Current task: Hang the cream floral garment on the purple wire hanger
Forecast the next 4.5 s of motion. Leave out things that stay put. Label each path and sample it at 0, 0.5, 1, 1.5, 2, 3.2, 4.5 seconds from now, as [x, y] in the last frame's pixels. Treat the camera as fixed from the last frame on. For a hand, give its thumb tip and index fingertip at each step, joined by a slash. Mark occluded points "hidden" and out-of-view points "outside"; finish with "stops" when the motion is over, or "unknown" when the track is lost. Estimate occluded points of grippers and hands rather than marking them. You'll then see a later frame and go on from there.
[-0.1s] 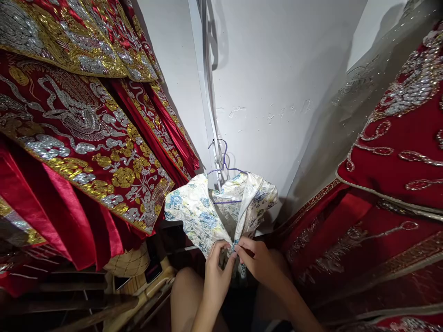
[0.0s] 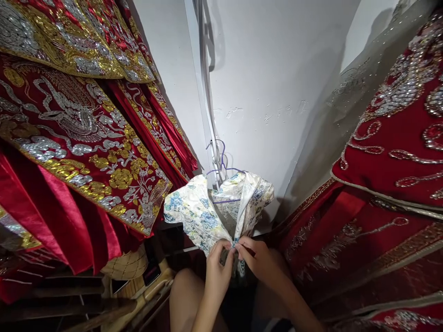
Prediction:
cream floral garment: [218, 218] [217, 222] [221, 224] [222, 225] [222, 217] [225, 237] [228, 234]
purple wire hanger: [223, 176] [223, 176] [223, 176] [223, 176] [223, 176] [223, 176] [231, 182]
left hand: [233, 250]/[233, 253] [230, 250]/[227, 258] [218, 210]/[219, 198] [213, 184]/[215, 186] [174, 214]/[174, 217] [200, 246]/[195, 259] [193, 188]/[198, 180]
right hand: [238, 246]/[240, 257] [236, 184]/[237, 192] [236, 188]/[237, 192] [226, 193]/[229, 199] [235, 234]/[240, 239] [234, 195]/[230, 197] [251, 207]/[255, 215]

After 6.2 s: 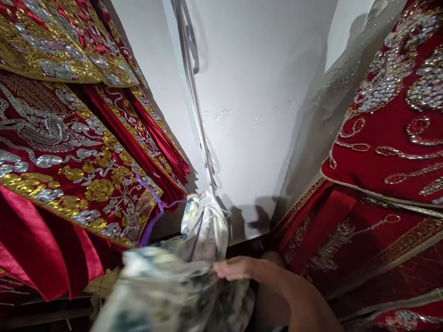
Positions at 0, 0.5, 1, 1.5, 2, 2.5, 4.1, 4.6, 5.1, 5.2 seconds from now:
cream floral garment: hidden [193, 243] [208, 236] [215, 236] [212, 228] [213, 223] [217, 214] [243, 264] [237, 273] [233, 278]

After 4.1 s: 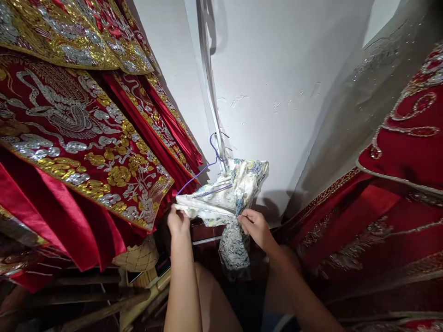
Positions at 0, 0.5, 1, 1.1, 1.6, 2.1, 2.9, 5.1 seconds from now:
cream floral garment: [230, 205] [257, 255] [253, 263] [249, 267] [231, 231] [222, 229] [242, 223] [227, 232]
purple wire hanger: [217, 172] [217, 172] [217, 172] [217, 172] [217, 172] [217, 172] [225, 176] [235, 176]
right hand: [238, 217]/[241, 225] [259, 235]/[258, 247] [243, 230]/[244, 233] [237, 249]/[237, 245] [250, 185]/[243, 173] [251, 196]/[260, 199] [285, 181]/[280, 179] [307, 190]/[299, 196]

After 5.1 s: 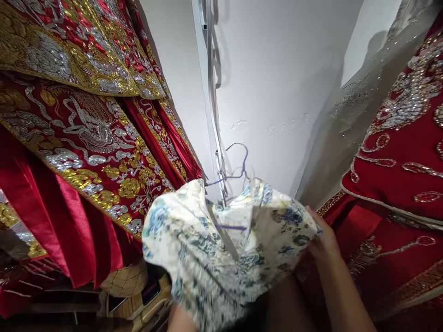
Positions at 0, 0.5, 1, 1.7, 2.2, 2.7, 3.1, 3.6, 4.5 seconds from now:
cream floral garment: [225, 249] [229, 237] [229, 238] [219, 235] [226, 239] [224, 250] [229, 260] [239, 237] [258, 286]
right hand: [302, 208]/[295, 213] [290, 199]/[289, 208] [279, 204]/[276, 210] [238, 260]/[243, 276] [236, 274]/[234, 284] [230, 197]/[229, 202] [229, 205]/[228, 213] [236, 240]/[237, 251] [262, 237]/[260, 237]

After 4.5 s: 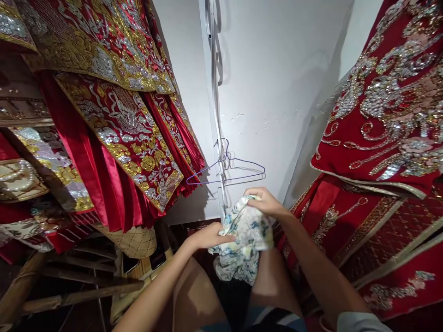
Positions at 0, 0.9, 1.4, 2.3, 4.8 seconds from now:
cream floral garment: [242, 238] [213, 218] [223, 216] [225, 225] [216, 214]
left hand: [232, 233]/[225, 237] [172, 182]/[179, 178] [181, 179]/[185, 176] [198, 172]/[204, 169] [207, 226]/[215, 217]
right hand: [248, 203]/[246, 204] [234, 188]/[228, 184] [244, 190]/[247, 193] [245, 195]/[246, 199] [233, 220]/[237, 222]

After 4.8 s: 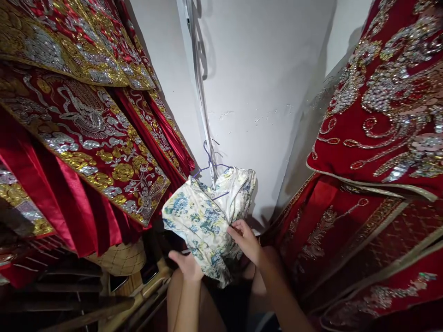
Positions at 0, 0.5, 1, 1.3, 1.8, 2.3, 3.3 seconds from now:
cream floral garment: [209, 221] [215, 216] [214, 215] [212, 220] [211, 222] [225, 209] [237, 241]
left hand: [199, 237]/[209, 224] [205, 231]/[204, 227] [227, 237]/[230, 241] [224, 233]/[220, 237] [207, 179]/[209, 181] [183, 203]/[182, 210] [226, 238]/[227, 230]
right hand: [227, 227]/[231, 228] [223, 233]/[227, 242] [225, 216]/[228, 228] [215, 173]/[218, 181] [211, 184]/[214, 190] [221, 215]/[224, 222] [234, 225]/[235, 218]

